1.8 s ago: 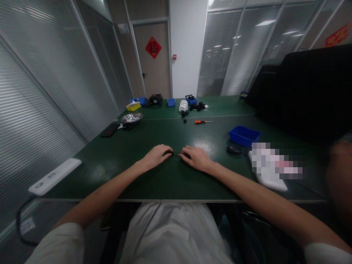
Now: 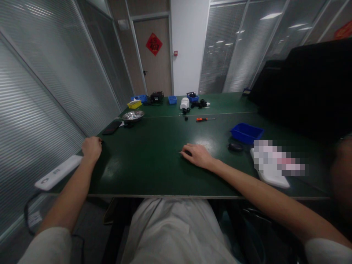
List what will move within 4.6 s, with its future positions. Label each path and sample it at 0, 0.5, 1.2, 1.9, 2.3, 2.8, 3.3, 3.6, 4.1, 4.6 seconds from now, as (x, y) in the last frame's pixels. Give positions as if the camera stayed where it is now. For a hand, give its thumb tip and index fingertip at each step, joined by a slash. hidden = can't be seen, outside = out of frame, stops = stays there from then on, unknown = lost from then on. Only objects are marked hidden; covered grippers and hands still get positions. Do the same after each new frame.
black pen cap: (102, 142) (122, 137) (173, 152) (175, 153) (175, 155) (174, 154) (175, 156) (176, 155) (170, 152) (125, 137)
left hand: (102, 142)/(101, 141) (121, 139)/(122, 138) (174, 155)/(175, 151) (175, 155)/(177, 153) (177, 157)/(178, 156) (177, 156)/(178, 154) (173, 152)/(174, 150) (173, 152)/(176, 150) (171, 154)/(173, 152) (127, 140)/(128, 136)

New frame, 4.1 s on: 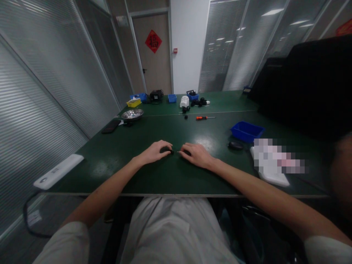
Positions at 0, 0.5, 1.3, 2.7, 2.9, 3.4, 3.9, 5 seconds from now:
black pen cap: (169, 151) (124, 136) (100, 140) hidden (100, 141) (100, 141) (100, 141) (174, 152)
left hand: (170, 153)/(173, 151) (126, 139)/(127, 135) (100, 141)/(100, 139) unknown

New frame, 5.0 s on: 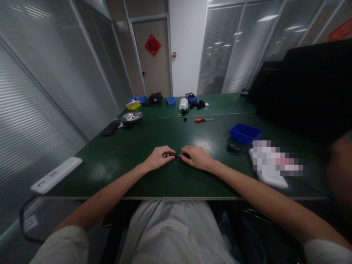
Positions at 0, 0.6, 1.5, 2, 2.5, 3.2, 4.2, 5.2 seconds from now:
black pen cap: (173, 155) (174, 155) (172, 155) (172, 155) (173, 155) (170, 155) (99, 144) hidden
left hand: (174, 157)/(176, 154) (174, 157)/(177, 155) (174, 158)/(175, 156) (175, 158)/(176, 156) (173, 155)/(175, 153) (174, 159)/(176, 156) (100, 144)/(100, 143) unknown

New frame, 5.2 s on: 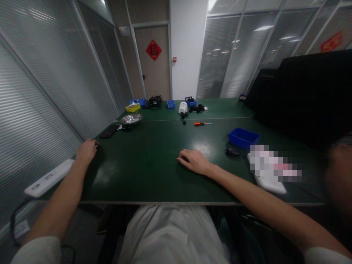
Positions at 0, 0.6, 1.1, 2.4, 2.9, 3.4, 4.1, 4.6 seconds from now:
black pen cap: hidden (97, 146) (97, 146) (170, 158) stops

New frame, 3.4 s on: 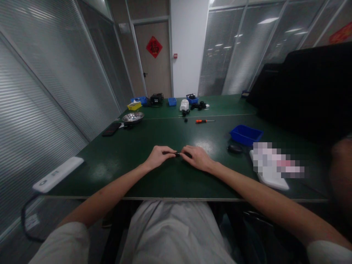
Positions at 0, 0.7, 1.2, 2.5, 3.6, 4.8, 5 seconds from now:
black pen cap: (175, 154) (174, 155) (174, 155) (135, 141) (98, 143) (103, 143) (104, 143)
left hand: (175, 156)/(177, 154) (178, 158)/(179, 157) (174, 152)/(176, 153) (136, 144)/(139, 140) (99, 145)/(100, 144) (99, 145)/(99, 147) (109, 144)/(109, 144)
right hand: (182, 156)/(182, 156) (180, 157)/(180, 157) (180, 158)/(180, 157) (182, 155)/(183, 155) (185, 152)/(181, 150) (191, 151)/(187, 151) (190, 152)/(186, 152)

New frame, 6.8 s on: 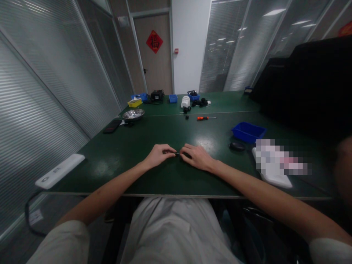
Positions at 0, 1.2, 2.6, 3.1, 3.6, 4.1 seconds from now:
black pen cap: (175, 153) (175, 156) (104, 140) stops
left hand: (175, 156)/(177, 154) (173, 152)/(173, 150) (106, 141)/(106, 138) stops

